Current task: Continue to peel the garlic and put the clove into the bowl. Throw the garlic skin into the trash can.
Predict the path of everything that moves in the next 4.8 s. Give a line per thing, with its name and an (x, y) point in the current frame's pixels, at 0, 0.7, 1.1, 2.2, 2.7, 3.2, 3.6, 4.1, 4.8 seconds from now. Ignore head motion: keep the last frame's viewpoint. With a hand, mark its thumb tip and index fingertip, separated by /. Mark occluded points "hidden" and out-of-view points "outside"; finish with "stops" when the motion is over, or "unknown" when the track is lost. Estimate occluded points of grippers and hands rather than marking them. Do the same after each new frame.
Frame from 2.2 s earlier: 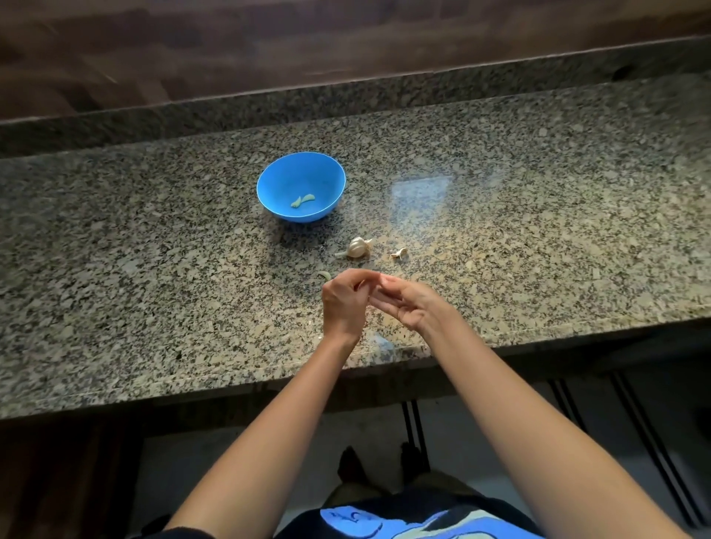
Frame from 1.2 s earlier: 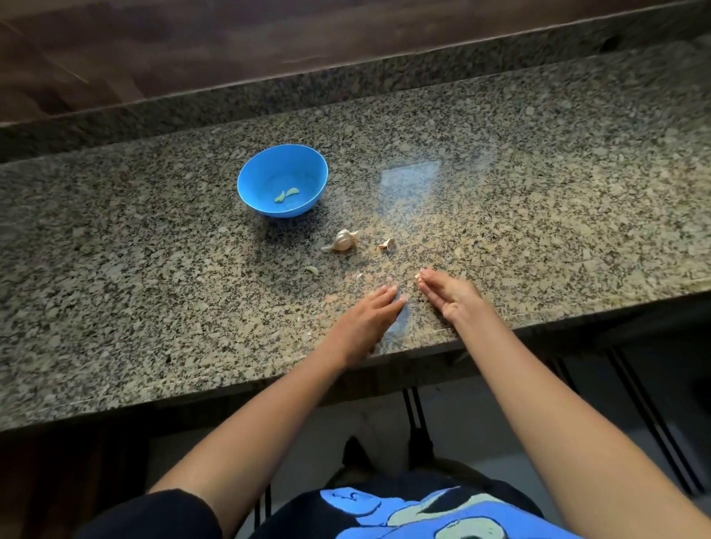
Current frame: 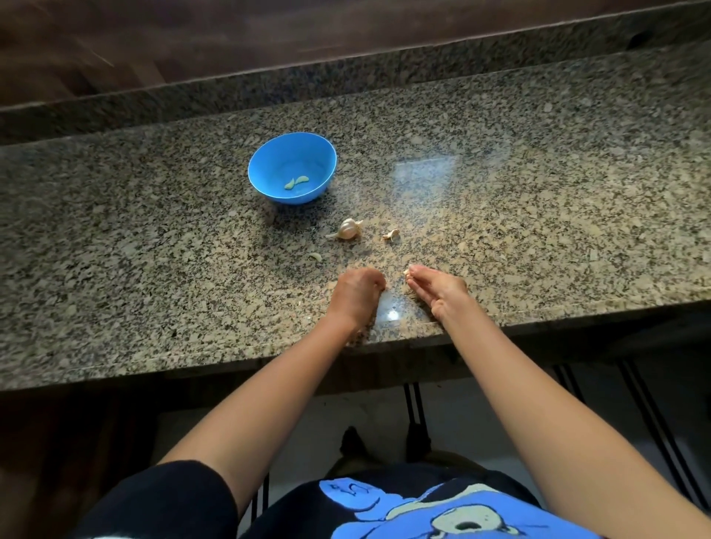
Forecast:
bits of garlic skin: (408, 272) (212, 314) outside outside outside hidden hidden hidden hidden
left hand: (380, 281)/(382, 280) (183, 335)/(172, 335) outside outside unknown
right hand: (409, 271)/(410, 272) (210, 314)/(210, 312) outside outside outside outside outside outside (313, 235)/(309, 234)

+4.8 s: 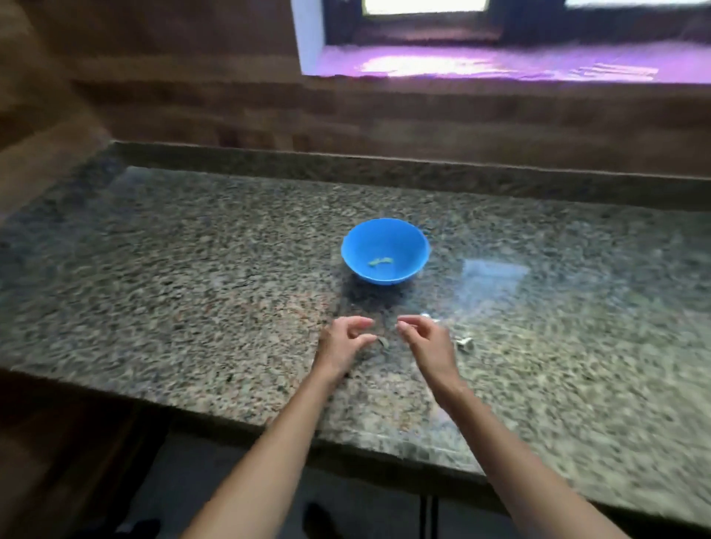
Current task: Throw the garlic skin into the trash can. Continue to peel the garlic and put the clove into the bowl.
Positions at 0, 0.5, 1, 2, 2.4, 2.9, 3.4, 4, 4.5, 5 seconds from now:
peeled garlic clove: (382, 341) (400, 258) (389, 277) stops
small garlic clove: (461, 342) (461, 342) (460, 348) (459, 359) (459, 371) (455, 374) (458, 361) (448, 361) stops
left hand: (373, 339)/(369, 326) (398, 254)/(397, 250) (475, 342)/(474, 337) (465, 357)/(461, 352) (459, 374)/(454, 368) (450, 371)/(450, 368) (457, 359)/(460, 358) (447, 355)/(447, 355) (450, 359)/(453, 350) (437, 342)/(437, 333)
right hand: (397, 327)/(392, 324) (490, 343)/(484, 341) (498, 348)/(492, 348) (479, 353)/(481, 345) (461, 362)/(470, 366) (468, 364)/(472, 369) (459, 366)/(457, 352) (454, 359)/(450, 358) (451, 361)/(445, 359) (455, 358)/(453, 366)

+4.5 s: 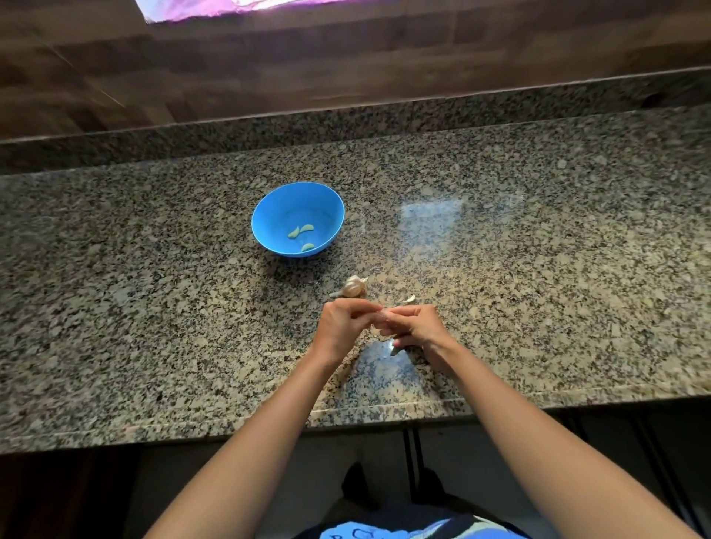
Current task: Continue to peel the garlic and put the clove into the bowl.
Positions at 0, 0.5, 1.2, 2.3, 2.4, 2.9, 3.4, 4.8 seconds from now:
small garlic clove: (383, 315) (382, 313) (373, 313) (371, 313) (372, 313) (371, 319) (373, 322) (356, 311)
left hand: (380, 316)/(381, 305) (364, 303)/(362, 294) (370, 316)/(371, 309) (369, 317)/(370, 310) (369, 317)/(371, 310) (369, 322)/(371, 316) (367, 326)/(374, 320) (357, 316)/(356, 305)

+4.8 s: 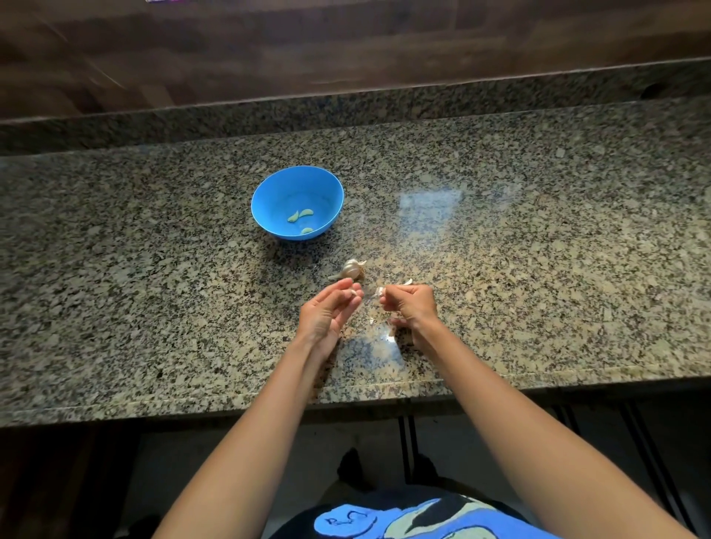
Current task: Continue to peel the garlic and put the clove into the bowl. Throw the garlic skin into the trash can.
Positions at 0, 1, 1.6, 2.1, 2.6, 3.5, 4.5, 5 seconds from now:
small garlic clove: (353, 292) hidden hidden (332, 308) stops
bits of garlic skin: (381, 292) (404, 304) (392, 311) (421, 319) (422, 326) outside outside outside
left hand: (355, 297)/(354, 287) (352, 344)/(368, 337) (387, 317)/(397, 296) (380, 323)/(361, 292) (352, 348)/(368, 334) outside outside outside
right hand: (382, 289)/(381, 297) (408, 304)/(403, 304) (389, 314)/(386, 316) (421, 319)/(420, 315) (422, 325)/(420, 322) outside outside outside

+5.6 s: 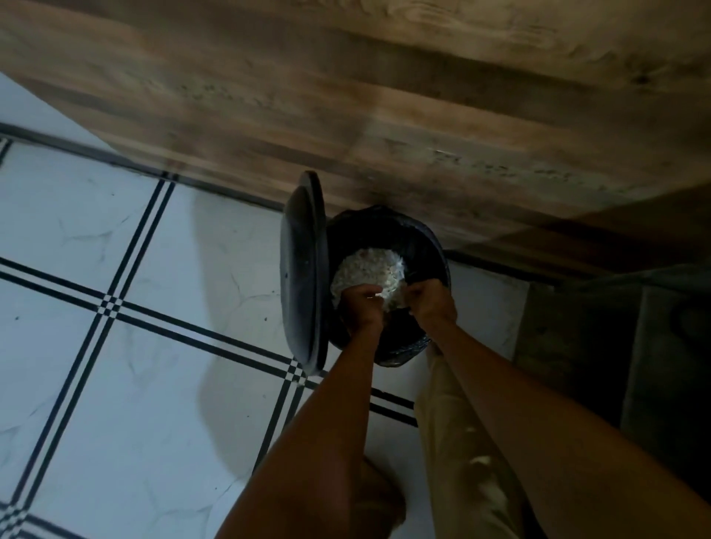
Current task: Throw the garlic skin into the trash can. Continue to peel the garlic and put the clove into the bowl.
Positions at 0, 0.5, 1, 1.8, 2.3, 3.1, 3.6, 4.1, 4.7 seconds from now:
left hand: (379, 305)/(388, 296) (415, 305)/(421, 287) unknown
right hand: (403, 292)/(402, 296) (442, 324)/(433, 318) unknown

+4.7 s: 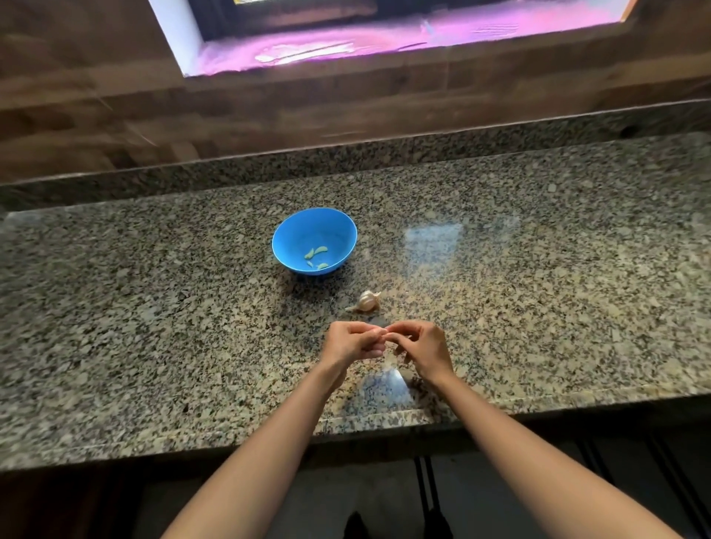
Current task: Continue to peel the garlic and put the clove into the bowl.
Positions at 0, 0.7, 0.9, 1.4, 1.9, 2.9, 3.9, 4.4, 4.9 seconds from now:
garlic clove: (386, 335) (375, 335) (378, 336) (386, 334) (382, 336) (371, 340) (370, 336) (374, 333) hidden
left hand: (382, 334)/(385, 334) (374, 332)/(376, 336) (375, 335)/(378, 337) (380, 334)/(383, 324) (366, 328)/(367, 320) (368, 341)/(372, 335) (370, 338)/(370, 331) (372, 336)/(371, 328) (349, 339)/(346, 323)
right hand: (386, 336)/(386, 329) (380, 336)/(374, 337) (382, 340)/(376, 340) (384, 336)/(378, 336) (384, 335)/(386, 340) (371, 343)/(369, 345) (371, 338)/(372, 335) (369, 334)/(368, 344) (399, 340)/(399, 337)

